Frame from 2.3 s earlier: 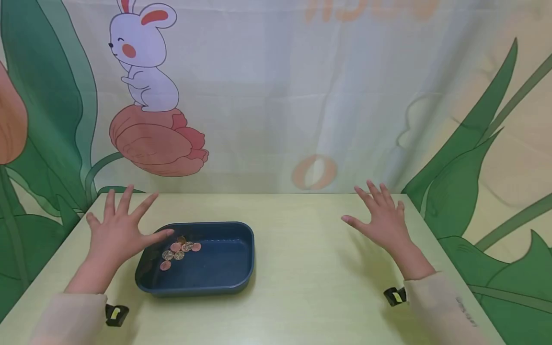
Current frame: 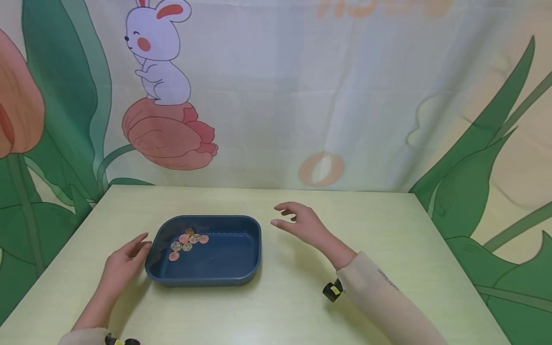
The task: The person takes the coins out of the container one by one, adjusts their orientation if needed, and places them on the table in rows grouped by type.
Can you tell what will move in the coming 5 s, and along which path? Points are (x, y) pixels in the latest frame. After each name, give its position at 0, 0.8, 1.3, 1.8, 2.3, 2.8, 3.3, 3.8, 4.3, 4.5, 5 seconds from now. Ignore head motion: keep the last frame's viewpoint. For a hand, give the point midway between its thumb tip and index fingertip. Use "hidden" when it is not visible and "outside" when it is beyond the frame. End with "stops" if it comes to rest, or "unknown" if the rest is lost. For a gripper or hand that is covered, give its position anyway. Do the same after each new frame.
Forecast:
small copper coin: (204, 239) (204, 239) (204, 239) (204, 239) (204, 239) (204, 239) (205, 240) (205, 248) (205, 250) stops
right hand: (274, 212) (242, 206) (218, 217) (209, 229) (209, 234) (207, 230) (211, 235) (211, 242) (214, 241) (212, 244) (206, 242)

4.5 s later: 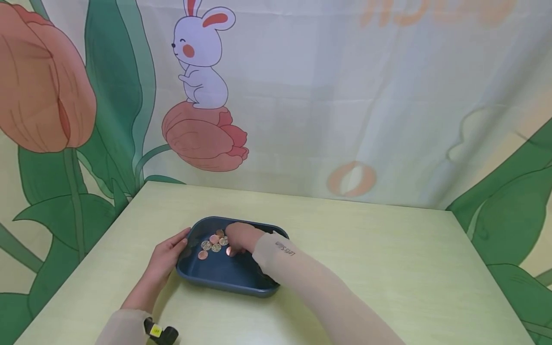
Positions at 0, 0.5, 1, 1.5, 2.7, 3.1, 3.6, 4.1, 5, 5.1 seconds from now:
small copper coin: (229, 252) (228, 253) (229, 249) (229, 237) (278, 232) (300, 241) (311, 248) (311, 252) stops
right hand: (237, 246) (232, 244) (233, 239) (235, 229) (281, 225) (301, 234) (311, 241) (312, 244) stops

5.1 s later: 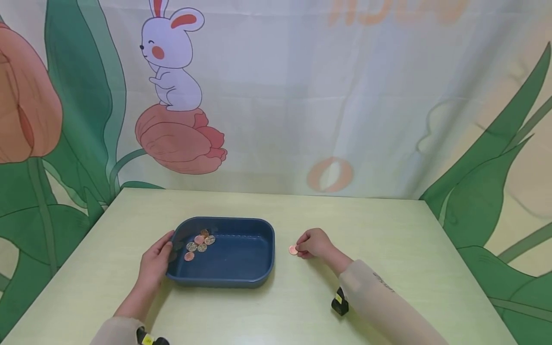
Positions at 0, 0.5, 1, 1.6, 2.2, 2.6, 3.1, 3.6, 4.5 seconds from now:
right hand: (295, 242) (295, 242) (295, 240) (292, 227) (274, 213) (258, 211) (235, 216) (224, 226) (222, 237)

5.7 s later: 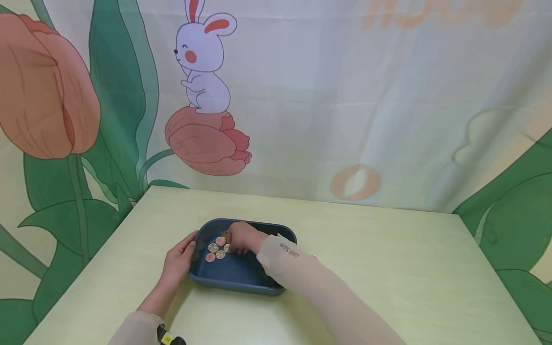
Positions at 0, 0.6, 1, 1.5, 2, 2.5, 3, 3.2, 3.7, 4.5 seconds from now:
gold coin: (228, 247) (226, 247) (226, 249) (226, 247) (228, 240) (233, 233) (264, 225) (275, 228) (296, 244) (310, 274)
right hand: (233, 244) (232, 243) (231, 240) (230, 237) (232, 232) (237, 225) (266, 218) (276, 221) (297, 236) (310, 263)

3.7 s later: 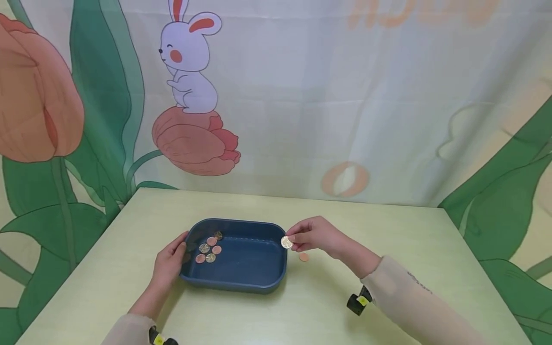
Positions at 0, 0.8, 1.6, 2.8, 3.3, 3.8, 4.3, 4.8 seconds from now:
gold coin: (286, 241) (301, 271) (304, 278) stops
right hand: (287, 234) (301, 260) (304, 266) (303, 269) (303, 254) (292, 222) (266, 220) (245, 220)

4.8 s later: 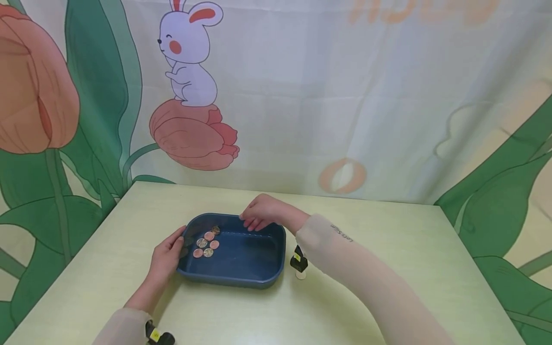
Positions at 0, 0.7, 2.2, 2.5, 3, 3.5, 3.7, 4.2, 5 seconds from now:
gold coin: (216, 230) (216, 230) (216, 230) (216, 232) (215, 232) (213, 233) (212, 231) (214, 228) (231, 222)
right hand: (244, 216) (233, 218) (223, 231) (223, 230) (221, 230) (218, 227) (218, 225) (222, 222) (238, 216)

